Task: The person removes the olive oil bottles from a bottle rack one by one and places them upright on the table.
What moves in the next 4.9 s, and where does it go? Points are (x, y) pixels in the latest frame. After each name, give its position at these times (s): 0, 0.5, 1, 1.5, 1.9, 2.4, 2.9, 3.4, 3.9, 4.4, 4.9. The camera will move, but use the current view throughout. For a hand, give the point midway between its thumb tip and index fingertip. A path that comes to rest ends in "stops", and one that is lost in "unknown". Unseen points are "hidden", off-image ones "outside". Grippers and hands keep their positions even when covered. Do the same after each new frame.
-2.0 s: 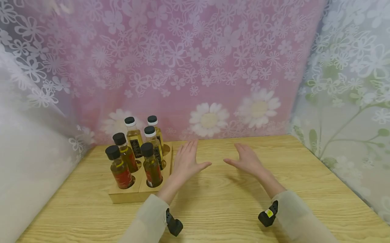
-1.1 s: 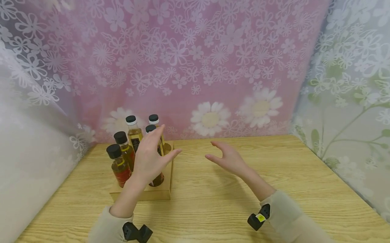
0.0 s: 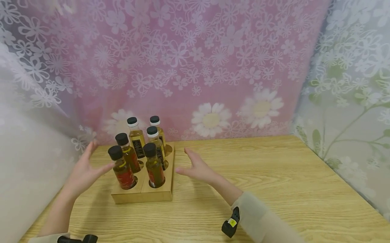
wooden bottle rack: (145, 178) (145, 178) (145, 177) (145, 177) (145, 177) (149, 178) (161, 177) (173, 176) (184, 176) (192, 176) (196, 177)
red-label olive oil bottle with black cap: (154, 167) (154, 167) (154, 167) (155, 167) (154, 168) (158, 167) (172, 167) (186, 167) (198, 167) (207, 168) (210, 168)
black-label olive oil bottle with white collar: (158, 148) (158, 148) (158, 148) (158, 148) (158, 148) (161, 147) (172, 144) (184, 144) (196, 144) (204, 145) (207, 145)
black-label olive oil bottle with white collar: (159, 134) (159, 134) (159, 134) (159, 134) (159, 134) (162, 134) (172, 132) (183, 128) (192, 132) (200, 134) (202, 134)
left hand: (108, 149) (116, 170) (130, 181) (132, 182) (133, 183) (136, 183) (148, 182) (159, 180) (169, 179) (176, 179) (179, 179)
right hand: (184, 157) (175, 171) (173, 176) (173, 177) (173, 178) (177, 177) (189, 177) (201, 177) (213, 177) (222, 178) (225, 178)

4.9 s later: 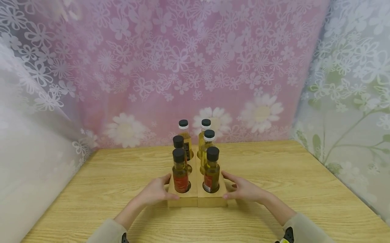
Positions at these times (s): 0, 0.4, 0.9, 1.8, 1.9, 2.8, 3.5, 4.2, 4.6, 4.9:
red-label olive oil bottle with black cap: (211, 171) (213, 171) (213, 171) (214, 171) (214, 171) (214, 171) (215, 168) (230, 156) (250, 149) (258, 146)
right hand: (226, 182) (227, 182) (229, 179) (224, 157) (222, 156) (215, 162) (218, 155) (237, 140) (256, 135) (264, 133)

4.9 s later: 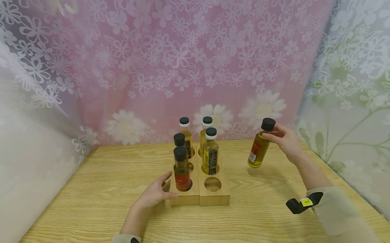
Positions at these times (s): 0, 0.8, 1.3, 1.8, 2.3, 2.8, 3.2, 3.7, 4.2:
red-label olive oil bottle with black cap: (260, 145) (267, 145) stops
right hand: (266, 131) (273, 130) (273, 130) (281, 135) (275, 137) (251, 137) (236, 141) (222, 144) (217, 145)

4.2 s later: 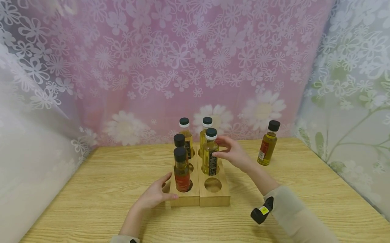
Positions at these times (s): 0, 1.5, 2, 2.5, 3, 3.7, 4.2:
black-label olive oil bottle with white collar: (211, 154) (213, 150) (224, 143) (240, 143) (257, 146) (276, 154) (279, 154)
right hand: (217, 145) (220, 139) (230, 131) (246, 132) (264, 136) (283, 140) (285, 142)

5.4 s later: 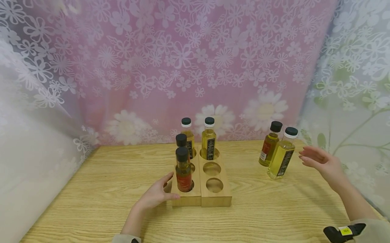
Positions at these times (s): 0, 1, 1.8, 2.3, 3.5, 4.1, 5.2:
black-label olive oil bottle with white collar: (208, 140) (208, 140) (208, 140) (208, 140) (209, 140) (212, 137) (239, 140)
right hand: (305, 153) (267, 153) (236, 141) (224, 136) (210, 133) (216, 127) (245, 129)

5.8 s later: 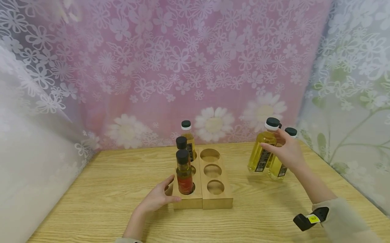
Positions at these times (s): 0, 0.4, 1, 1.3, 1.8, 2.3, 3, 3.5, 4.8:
black-label olive oil bottle with white collar: (263, 147) (277, 156) (291, 165) (295, 168) stops
right hand: (270, 135) (284, 142) (298, 151) (301, 155) (303, 156) (308, 156) (321, 161) (292, 158) (215, 154)

